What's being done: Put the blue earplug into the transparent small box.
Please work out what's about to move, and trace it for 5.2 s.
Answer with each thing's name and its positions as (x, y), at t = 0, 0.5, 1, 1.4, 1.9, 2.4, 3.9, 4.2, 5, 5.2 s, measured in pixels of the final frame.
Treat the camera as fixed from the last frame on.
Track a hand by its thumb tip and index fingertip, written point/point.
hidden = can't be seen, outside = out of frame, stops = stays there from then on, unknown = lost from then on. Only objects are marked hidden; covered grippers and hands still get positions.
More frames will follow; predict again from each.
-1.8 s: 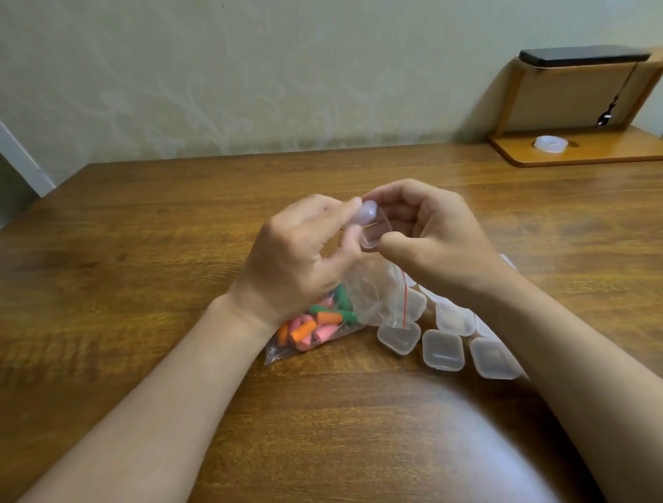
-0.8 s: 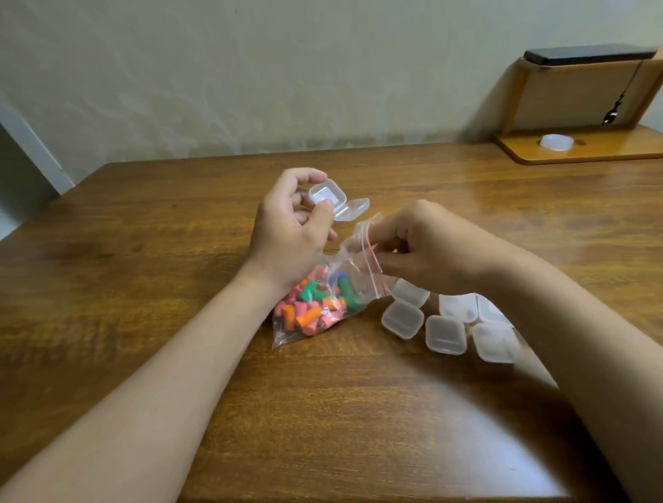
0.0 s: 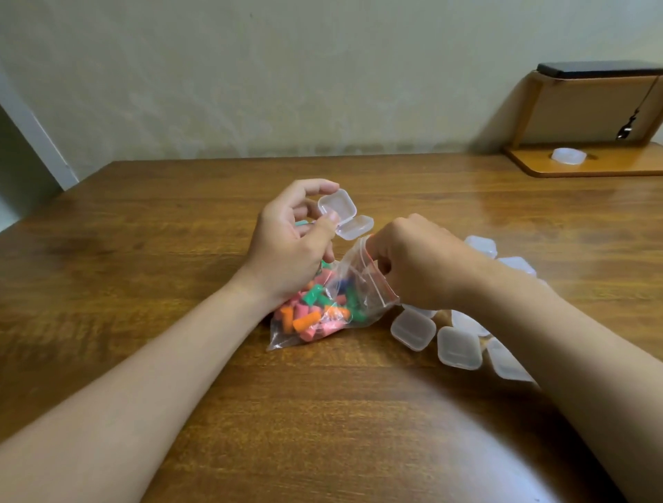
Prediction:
small transparent hinged box: (344, 214) (345, 215) (339, 216) (352, 220) (357, 226) (303, 207) (300, 255) (305, 247) (313, 242) (314, 241)
clear zip bag of colorful earplugs: (331, 297) (332, 299) (337, 290) (342, 298) (342, 298) (342, 298) (343, 296) (344, 292) (355, 286) (355, 286)
blue foam earplug: (346, 283) (346, 284) (376, 256) (398, 213) (364, 245) (310, 218) (300, 265) (306, 258) (315, 254) (316, 252)
left hand: (331, 215)/(336, 191) (332, 216)/(340, 192) (325, 216)/(333, 190) (338, 221)/(348, 181) (352, 235)/(363, 193) (304, 214)/(306, 172) (293, 260)/(304, 249) (301, 255)/(311, 241) (322, 258)/(332, 250) (322, 253)/(334, 249)
right hand: (391, 260)/(396, 269) (380, 270)/(379, 267) (393, 249)/(383, 251) (417, 214)/(406, 210) (375, 240)/(367, 238) (402, 263)/(410, 259) (365, 279)/(356, 284) (362, 271)/(356, 280) (362, 271)/(355, 264) (357, 271)/(348, 258)

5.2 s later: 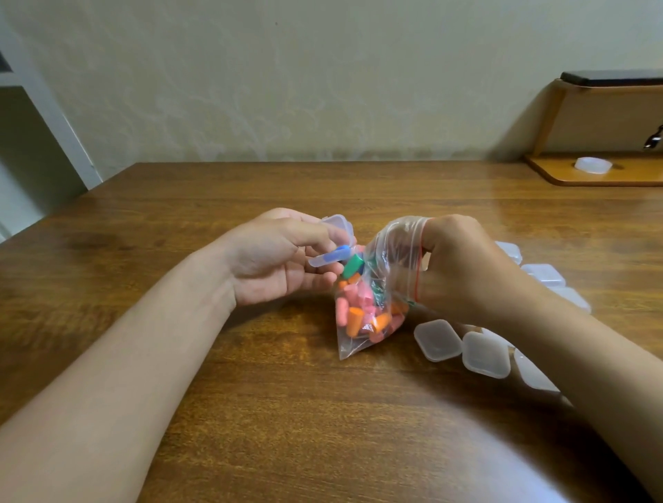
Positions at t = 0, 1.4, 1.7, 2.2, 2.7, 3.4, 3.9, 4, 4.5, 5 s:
small transparent hinged box: (335, 241) (329, 228) (312, 211) (347, 212) (349, 232) (356, 221) (376, 231) (377, 234) (380, 240) (374, 232)
clear zip bag of colorful earplugs: (377, 286) (379, 269) (373, 277) (358, 292) (358, 294) (369, 285) (366, 299) stops
blue foam earplug: (338, 252) (334, 241) (315, 220) (351, 222) (350, 240) (358, 232) (376, 240) (377, 243) (376, 250) (371, 236)
blue foam earplug: hidden hidden hidden (365, 280) (382, 282) (433, 213) (390, 240) (388, 245) (382, 254) (379, 240)
left hand: (343, 253)/(355, 250) (336, 243)/(350, 233) (305, 222)/(321, 216) (342, 219)/(352, 210) (344, 233)/(351, 226) (352, 226)/(357, 219) (370, 232)/(377, 221) (373, 235)/(384, 225) (373, 238)/(388, 231) (362, 208)/(386, 224)
right hand: (379, 272)/(369, 258) (383, 252)/(377, 248) (385, 260)/(375, 260) (382, 273)/(379, 280) (401, 274)/(385, 277) (447, 214)/(439, 206) (404, 237)/(385, 226) (400, 243)/(384, 233) (394, 252)/(379, 245) (407, 228)/(381, 221)

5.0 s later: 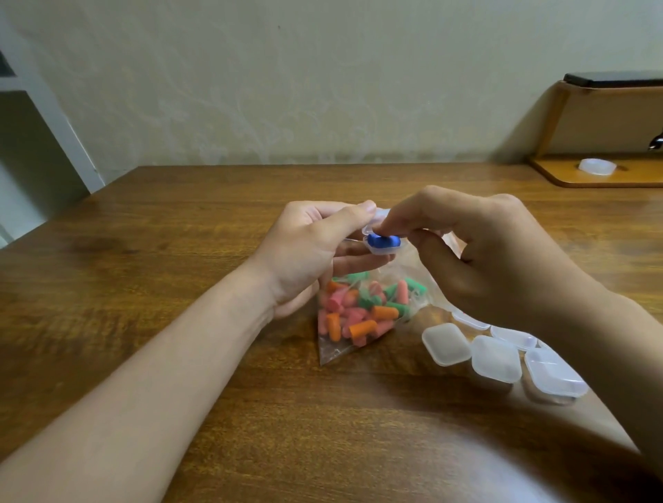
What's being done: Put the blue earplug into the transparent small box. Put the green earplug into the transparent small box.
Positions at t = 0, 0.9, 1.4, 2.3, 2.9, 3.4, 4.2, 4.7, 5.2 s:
small transparent hinged box: (381, 234) (398, 227) (397, 231) (391, 233) (390, 227) (374, 233) stops
small transparent hinged box: (451, 276) (451, 276) (451, 276) (451, 276) (451, 276) (451, 276) (451, 276) (455, 266) (423, 232)
blue foam earplug: (378, 239) (395, 229) (395, 234) (389, 236) (388, 226) (373, 232) (377, 231) (377, 231) hidden
blue foam earplug: (386, 243) (401, 232) (401, 236) (394, 239) (391, 229) (375, 237) (379, 236) (379, 236) hidden
left hand: (369, 211)/(393, 227) (381, 242)/(385, 215) (385, 237)/(387, 221) (378, 240)/(378, 220) (345, 262)/(360, 264) (330, 259)/(349, 266) (372, 287)/(392, 272) (376, 271)/(381, 272) (408, 235)/(400, 216)
right hand: (415, 231)/(388, 223) (403, 238)/(398, 215) (400, 239)/(396, 220) (404, 239)/(390, 222) (398, 228)/(383, 214) (390, 235)/(370, 221) (455, 262)/(432, 248) (440, 272)/(425, 240) (428, 262)/(418, 212)

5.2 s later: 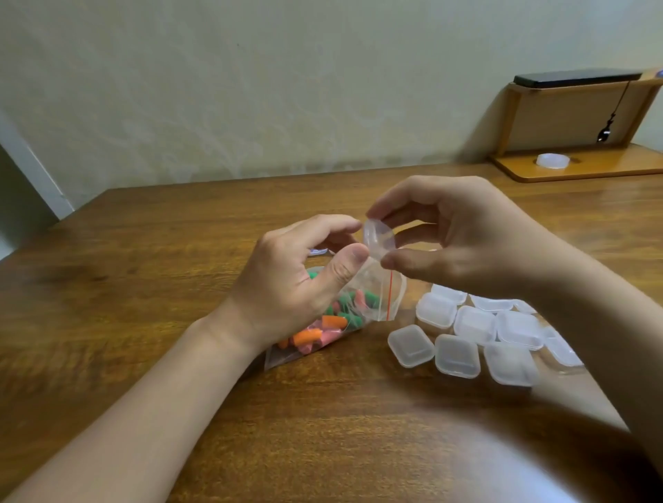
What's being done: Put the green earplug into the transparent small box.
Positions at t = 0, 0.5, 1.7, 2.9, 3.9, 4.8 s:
small transparent hinged box: (378, 240) (361, 235) (355, 231) (339, 244) (344, 241) (350, 239)
green foam earplug: (371, 300) (371, 300) (371, 300) hidden (386, 243) (347, 255)
left hand: (362, 244)/(357, 225) (340, 231)/(349, 212) (355, 243)/(359, 219) (325, 230)/(333, 212) (327, 233)/(334, 192) (343, 249)/(348, 216)
right hand: (385, 267)/(372, 220) (382, 249)/(361, 205) (366, 236)/(354, 206) (377, 291)/(369, 292) (388, 238)/(388, 237) (351, 252)/(347, 249)

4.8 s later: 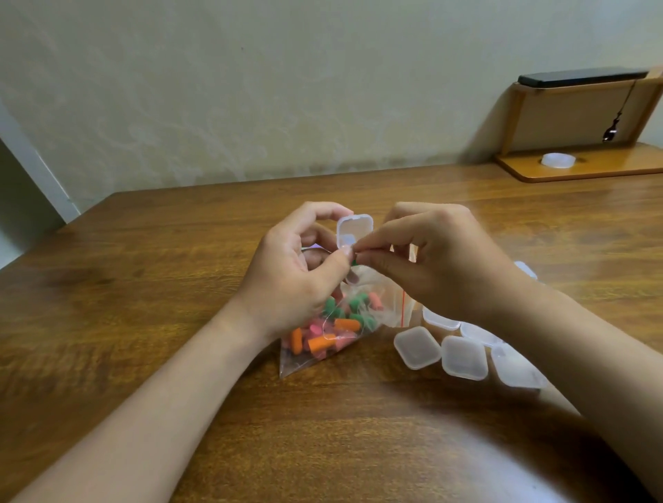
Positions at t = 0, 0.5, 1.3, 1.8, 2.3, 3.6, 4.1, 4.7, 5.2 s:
small transparent hinged box: (354, 241) (340, 247) (342, 251) (340, 252) (335, 248) (343, 235) (339, 231) (347, 221) (356, 232)
clear zip bag of colorful earplugs: (345, 319) (345, 319) (324, 324) (322, 324) (329, 317) (339, 316) stops
green foam earplug: (352, 256) (346, 254) (343, 254) (343, 253) (337, 249) (342, 245) (342, 239) (347, 227) (357, 233)
green foam earplug: hidden hidden hidden hidden (368, 282) (347, 255) (344, 249) (350, 232) (361, 236)
left hand: (348, 250)/(352, 217) (331, 251)/(333, 224) (331, 249)/(332, 224) (331, 249)/(331, 224) (325, 245)/(324, 224) (332, 237)/(340, 229) (328, 232)/(339, 224) (354, 247)/(349, 212) (349, 248)/(353, 214)
right hand: (356, 253)/(352, 251) (384, 295)/(369, 294) (352, 291)/(353, 286) (344, 295)/(355, 289) (369, 279)/(353, 283) (377, 252)/(343, 241) (366, 255)/(357, 247) (374, 228)/(362, 215) (374, 237)/(358, 219)

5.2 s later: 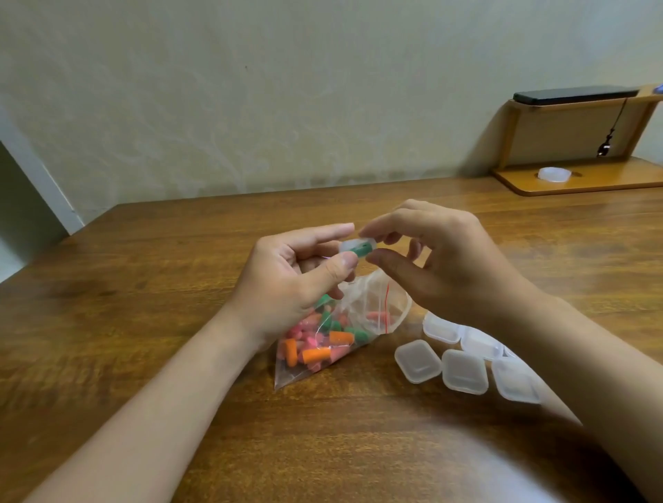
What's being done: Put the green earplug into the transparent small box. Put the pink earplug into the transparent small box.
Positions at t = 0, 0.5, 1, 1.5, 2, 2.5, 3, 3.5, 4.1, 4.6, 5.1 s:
small transparent hinged box: (357, 247) (358, 250) (366, 246) (381, 255) (372, 256) (369, 254) (371, 255) (371, 255) (371, 255) hidden hidden
small transparent hinged box: (478, 265) (478, 265) (478, 265) (478, 265) (478, 265) (478, 265) (478, 265) (478, 265) (426, 261) (384, 250) (379, 255)
green foam earplug: (358, 248) (358, 249) (365, 245) (381, 252) (371, 253) (368, 252) (370, 252) (370, 252) (370, 252) hidden hidden
green foam earplug: (362, 251) (360, 253) (368, 248) (382, 257) (373, 258) (370, 256) (372, 257) (372, 257) (372, 257) hidden hidden
left hand: (350, 262)/(354, 229) (345, 259)/(352, 234) (344, 259)/(347, 226) (332, 289)/(357, 291) (334, 292)/(358, 294) (333, 294)/(356, 297) (332, 291)/(358, 292) (354, 266)/(359, 271) (360, 265)/(365, 259) (366, 256)/(367, 244) (364, 263)/(361, 250)
right hand: (374, 252)/(359, 233) (374, 253)/(361, 237) (375, 246)/(366, 228) (393, 252)/(381, 236) (389, 263)/(376, 246) (386, 266)/(376, 250) (399, 248)/(377, 233) (459, 254)/(437, 236) (413, 266)/(398, 240) (381, 258)/(379, 234) (382, 268)/(365, 241)

